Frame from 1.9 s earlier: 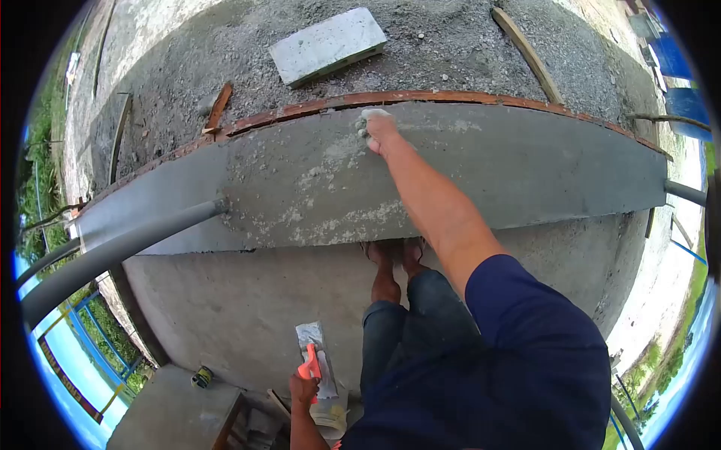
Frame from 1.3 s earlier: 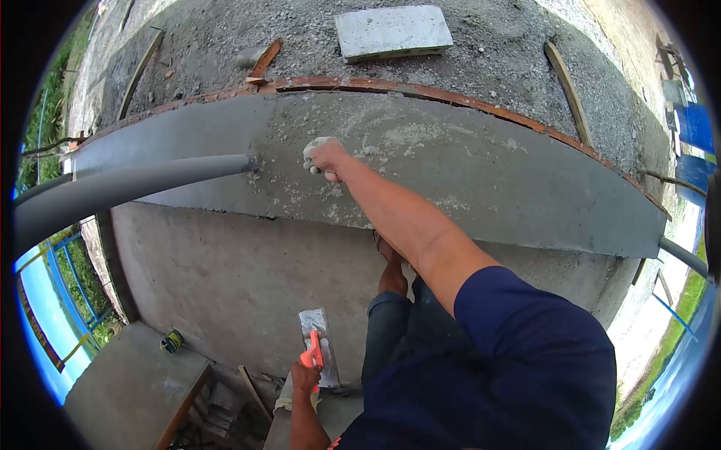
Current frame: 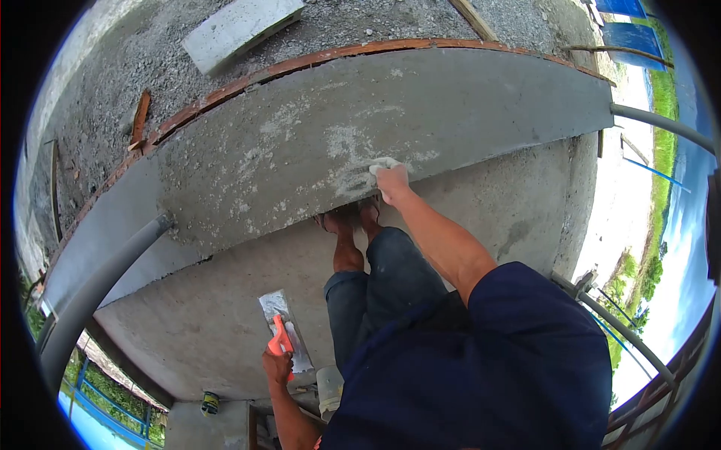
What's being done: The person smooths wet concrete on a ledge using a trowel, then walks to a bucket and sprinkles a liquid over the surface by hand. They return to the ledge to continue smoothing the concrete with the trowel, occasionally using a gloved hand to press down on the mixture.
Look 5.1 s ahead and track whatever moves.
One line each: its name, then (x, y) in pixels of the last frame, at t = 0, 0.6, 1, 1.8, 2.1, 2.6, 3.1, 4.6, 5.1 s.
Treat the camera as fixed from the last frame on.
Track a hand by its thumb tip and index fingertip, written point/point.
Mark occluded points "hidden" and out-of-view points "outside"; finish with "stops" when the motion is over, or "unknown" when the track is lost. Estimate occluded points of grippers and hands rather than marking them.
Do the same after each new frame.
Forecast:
steel trowel with orange handle: (285, 332) (281, 337) (293, 336) (184, 219) (185, 198) (236, 171) (364, 135) (414, 139) (389, 138)
left hand: (288, 353)/(286, 345) (287, 354)/(284, 347) (301, 353)/(296, 347) (186, 236)/(179, 234) (186, 213)/(180, 213) (240, 186)/(235, 186) (354, 164)/(340, 158) (403, 167)/(396, 164) (391, 163)/(384, 158)
right hand: (373, 170)/(372, 166) (325, 171)/(322, 167) (220, 201)/(217, 198) (281, 99)/(275, 94) (367, 63)/(359, 55) (436, 97)/(418, 82) (497, 135)/(496, 129) (520, 153)/(522, 142) (523, 208)/(525, 207)

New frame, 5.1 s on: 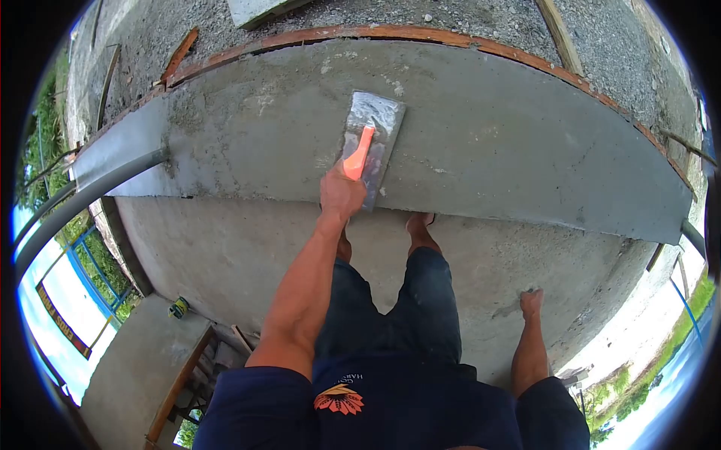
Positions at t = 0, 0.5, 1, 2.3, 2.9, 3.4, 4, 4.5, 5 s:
steel trowel with orange handle: (367, 148) (240, 173) (172, 198) (266, 149) (341, 158) (172, 133) (225, 114) (219, 83) (212, 109)
left hand: (354, 178)/(353, 169) (230, 198)/(225, 193) (167, 217)/(165, 211) (252, 179)/(254, 173) (318, 189)/(325, 180) (172, 146)/(176, 143) (208, 139)/(215, 132) (193, 90)/(198, 86) (195, 121)/(199, 117)
right hand: (524, 293)/(527, 293) (522, 290)/(526, 285) (457, 259)/(457, 256) (437, 269)/(435, 267) (450, 263)/(449, 261) (448, 251)/(447, 250) (440, 246)/(440, 246) (440, 264)/(439, 264) (435, 263)/(433, 263)

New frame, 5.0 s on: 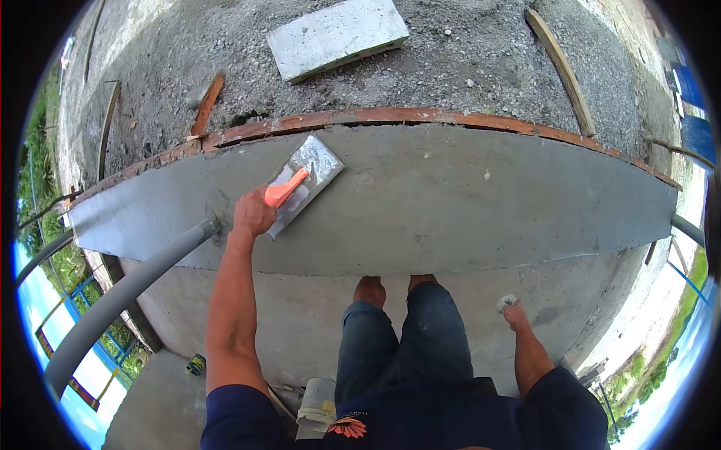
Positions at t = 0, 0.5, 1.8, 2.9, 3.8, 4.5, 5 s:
steel trowel with orange handle: (299, 186) (316, 201) (238, 199) (251, 167) (346, 248) (231, 248) (262, 249)
left hand: (280, 198)/(280, 192) (303, 225)/(303, 218) (243, 218)/(243, 214) (222, 170)/(225, 166) (323, 259)/(327, 251) (214, 258)/(215, 254) (254, 271)/(250, 262)
right hand: (500, 306)/(499, 306) (514, 302)/(513, 301) (480, 292)/(479, 290) (446, 329)/(445, 328) (464, 328)/(463, 327) (438, 338)/(438, 337) (456, 334)/(456, 332)

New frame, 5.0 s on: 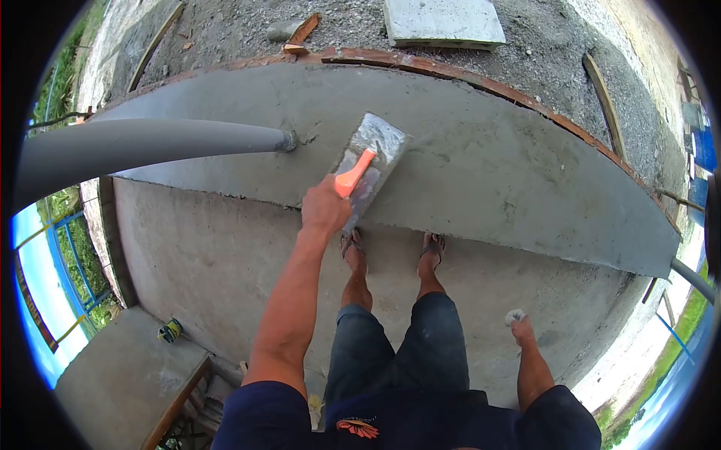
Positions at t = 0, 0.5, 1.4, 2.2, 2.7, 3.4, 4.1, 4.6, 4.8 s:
steel trowel with orange handle: (363, 172) (410, 149) (313, 201) (287, 201) (304, 173) (346, 244) (372, 248) (260, 195) (298, 217)
left hand: (343, 196)/(338, 187) (391, 162)/(389, 157) (286, 198)/(291, 194) (264, 210)/(263, 209) (279, 184)/(278, 179) (320, 251)/(319, 247) (346, 261)/(342, 257) (243, 212)/(246, 205) (277, 233)/(279, 227)
right hand: (507, 320)/(507, 318) (501, 313)/(501, 310) (451, 337)/(452, 334) (460, 320)/(461, 317) (473, 333)/(472, 330) (477, 339)/(477, 335) (470, 329)/(471, 324) (465, 320)/(465, 318) (461, 316)/(463, 314)

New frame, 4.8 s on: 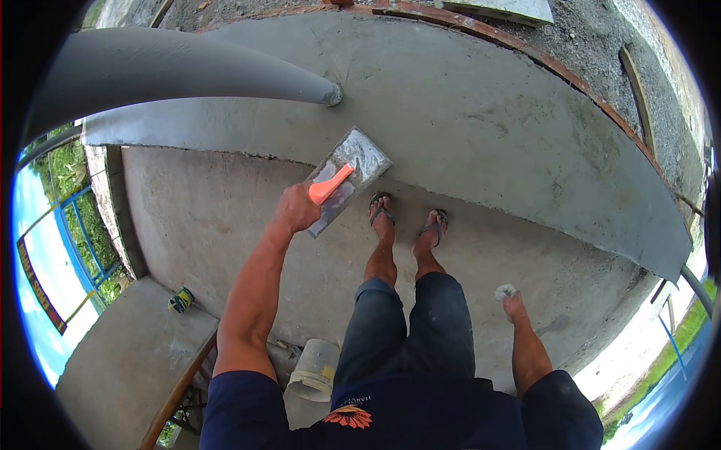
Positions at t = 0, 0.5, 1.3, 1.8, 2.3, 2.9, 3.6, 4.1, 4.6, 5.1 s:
steel trowel with orange handle: (340, 180) (342, 201) (382, 189) (242, 136) (394, 190) (484, 155) (357, 61) outside (344, 23) (357, 14)
left hand: (316, 198)/(317, 191) (328, 224)/(326, 217) (351, 205)/(351, 199) (229, 153)/(229, 151) (358, 198)/(358, 192) (483, 205)/(470, 181) (225, 151)/(157, 128) (180, 7)/(120, 35) (184, 30)/(139, 37) (187, 24)/(112, 47)
right hand: (497, 295)/(498, 293) (507, 299)/(506, 295) (502, 294)/(503, 291) (509, 298)/(509, 294) (499, 292)/(498, 288) (523, 261)/(522, 252) (377, 77)/(374, 72) outside (372, 22)/(357, 15) (389, 14)/(381, 9)

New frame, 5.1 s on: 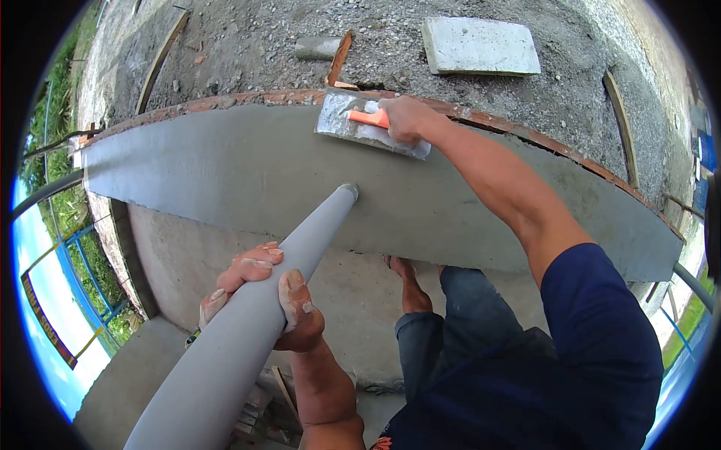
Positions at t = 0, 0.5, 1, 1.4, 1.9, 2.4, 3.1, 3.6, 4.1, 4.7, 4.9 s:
steel trowel with orange handle: (370, 124) (434, 170) (378, 177) (418, 166) (479, 256) (377, 223) (552, 252) (571, 262) (525, 318) (324, 160) (339, 162)
left hand: (292, 273)/(225, 289) (293, 272)/(225, 288) (294, 270)/(229, 280) (294, 263)/(241, 273) (430, 302)/(423, 271) (360, 243)/(353, 230) (539, 268)/(539, 257) (562, 276)/(562, 267) (512, 344)/(507, 328) (295, 178)/(293, 177) (311, 172)/(311, 167)
right hand: (399, 126)/(390, 115) (466, 183)/(464, 169) (369, 207)/(382, 196) (416, 196)/(427, 183) (456, 272)/(456, 263) (449, 310)/(439, 296) (536, 332)/(534, 327) (527, 343)/(524, 340) (533, 341)/(531, 339) (458, 346)/(458, 346) (438, 354)/(438, 355)

